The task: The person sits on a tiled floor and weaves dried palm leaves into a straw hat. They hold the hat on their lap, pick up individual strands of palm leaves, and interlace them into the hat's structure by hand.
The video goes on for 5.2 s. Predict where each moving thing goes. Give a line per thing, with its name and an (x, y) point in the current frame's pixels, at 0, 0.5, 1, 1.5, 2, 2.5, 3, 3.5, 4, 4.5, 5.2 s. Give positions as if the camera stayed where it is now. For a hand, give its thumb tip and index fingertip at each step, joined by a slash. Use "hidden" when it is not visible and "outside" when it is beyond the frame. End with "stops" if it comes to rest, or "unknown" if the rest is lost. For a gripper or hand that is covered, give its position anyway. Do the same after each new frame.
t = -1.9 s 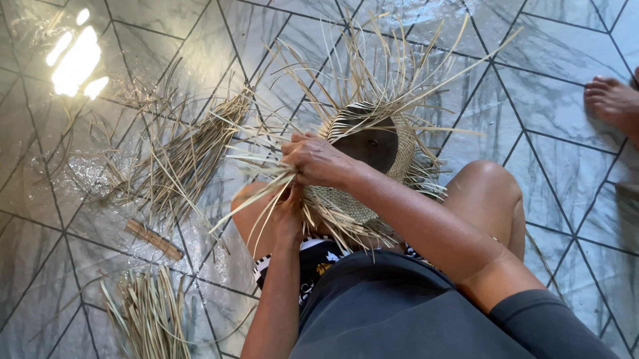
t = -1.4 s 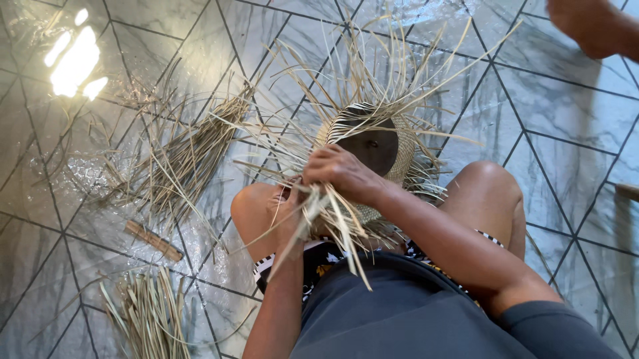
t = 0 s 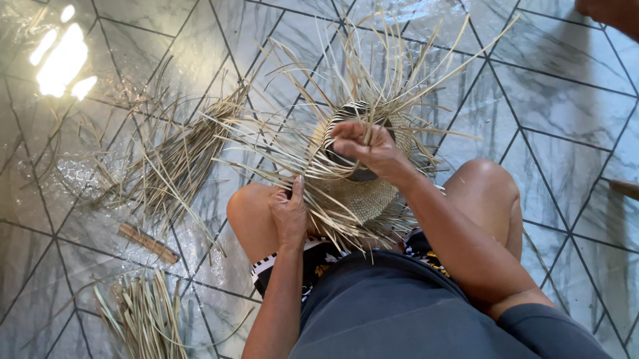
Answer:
left hand: (300, 181)/(298, 197) (302, 174)/(301, 185) (302, 172)/(306, 184) (302, 166)/(313, 185) (297, 174)/(292, 201) (296, 172)/(291, 201) (298, 175)/(305, 189) (298, 172)/(300, 199) (303, 174)/(305, 184) (300, 172)/(305, 170) (303, 170)/(308, 181)
right hand: (339, 150)/(331, 135) (316, 171)/(303, 160) (308, 184)/(310, 179) (288, 170)/(293, 162) (329, 200)/(319, 183) (329, 123)/(326, 121) (312, 154)/(318, 151) (310, 150)/(313, 147) (318, 179)/(306, 163) (291, 167)/(301, 161) (315, 176)/(311, 178)

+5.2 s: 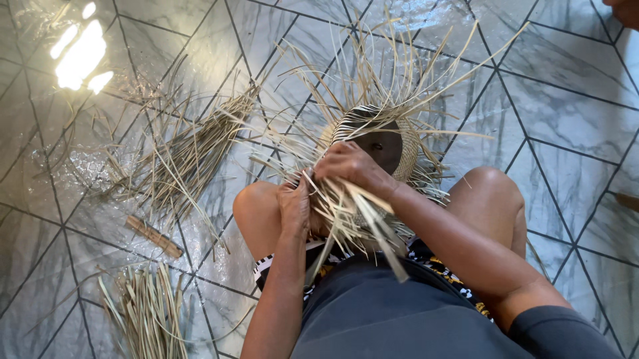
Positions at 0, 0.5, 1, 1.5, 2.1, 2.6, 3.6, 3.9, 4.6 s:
left hand: (311, 169)/(315, 181) (309, 172)/(314, 174) (316, 170)/(315, 175) (314, 168)/(316, 168) (311, 165)/(312, 167) (318, 162)/(316, 167) (316, 161)/(313, 165) (314, 162)/(310, 164) (321, 162)/(318, 169)
right hand: (322, 175)/(319, 176) (298, 164)/(309, 156) (322, 174)/(321, 179) (292, 156)/(287, 146) (327, 181)/(325, 181) (324, 168)/(320, 164) (301, 152)/(318, 151) (298, 156)/(311, 152) (332, 175)/(332, 174)

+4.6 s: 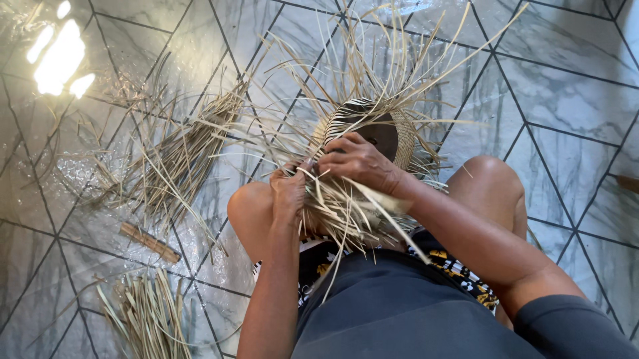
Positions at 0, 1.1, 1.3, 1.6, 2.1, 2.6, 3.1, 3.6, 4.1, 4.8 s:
left hand: (313, 161)/(311, 167) (313, 155)/(306, 167) (314, 156)/(309, 168) (313, 158)/(309, 168) (313, 153)/(307, 163) (320, 156)/(321, 160) (320, 155)/(317, 151) (316, 154)/(309, 157) (327, 152)/(321, 152) (323, 146)/(322, 153)
right hand: (324, 174)/(324, 173) (321, 173)/(330, 170) (313, 153)/(321, 157) (287, 140)/(287, 139) (314, 158)/(321, 158) (301, 138)/(301, 140) (315, 152)/(321, 142) (320, 159)/(322, 159) (318, 150)/(319, 149) (296, 133)/(300, 130)

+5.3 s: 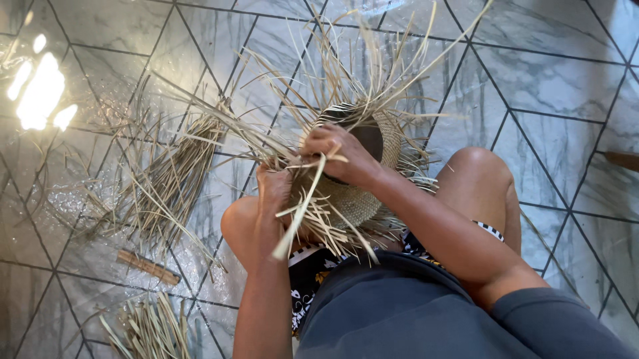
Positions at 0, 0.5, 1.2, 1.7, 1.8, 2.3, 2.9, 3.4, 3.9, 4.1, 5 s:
left hand: (304, 160)/(296, 161) (309, 158)/(309, 159) (315, 152)/(308, 159) (304, 166)/(305, 160) (305, 167)/(306, 160) (298, 163)/(300, 162) (299, 162)/(302, 160) (300, 163)/(299, 161) (308, 160)/(301, 166) (306, 157)/(295, 163) (298, 159)/(295, 163)
right hand: (305, 162)/(308, 162) (315, 134)/(317, 139) (312, 135)/(306, 131) (294, 116)/(296, 116) (281, 123)/(287, 122) (273, 131)/(272, 129) (295, 132)/(300, 134) (287, 134)/(290, 133) (342, 205)/(335, 203) (341, 171)/(329, 165) (287, 59)/(267, 62)

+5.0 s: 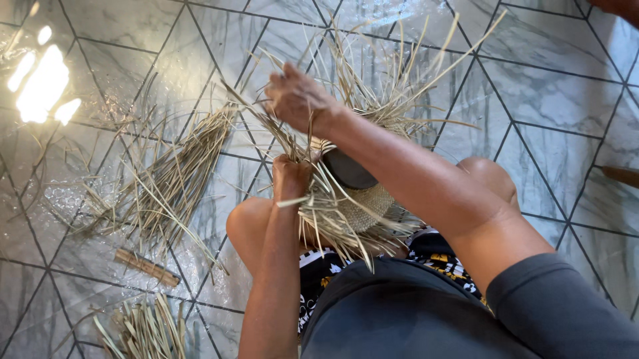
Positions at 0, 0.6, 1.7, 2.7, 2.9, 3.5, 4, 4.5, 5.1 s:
left hand: (310, 162)/(305, 166) (307, 144)/(300, 151) (284, 192)/(288, 178) (301, 169)/(297, 178) (306, 177)/(304, 180) (310, 180)/(305, 178) (312, 181)/(306, 178) (302, 175)/(301, 181) (304, 172)/(303, 183)
right hand: (306, 62)/(285, 64) (317, 180)/(303, 165) (343, 223)/(344, 224) (336, 233)/(323, 218) (347, 238)/(332, 222) (456, 192)/(401, 202) (333, 193)/(329, 190) (324, 189)/(313, 189) (270, 168)/(271, 171)

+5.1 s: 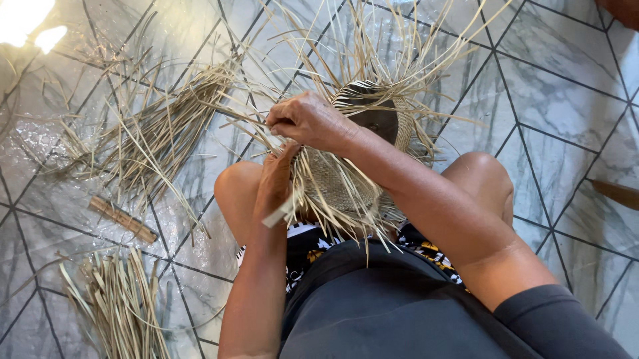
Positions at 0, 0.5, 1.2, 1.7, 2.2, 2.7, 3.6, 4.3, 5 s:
left hand: (306, 138)/(304, 150) (302, 143)/(304, 150) (294, 139)/(292, 149) (308, 138)/(290, 147) (302, 143)/(306, 151) (303, 146)/(309, 143) (302, 147)/(307, 147) (317, 160)/(298, 161) (346, 180)/(290, 164)
right hand: (271, 127)/(272, 131) (355, 151)/(318, 136) (291, 127)/(303, 135) (291, 116)/(295, 126) (287, 110)/(290, 117) (282, 110)/(286, 117) (286, 111)/(286, 118) (337, 209)/(331, 193) (402, 203)/(389, 194)

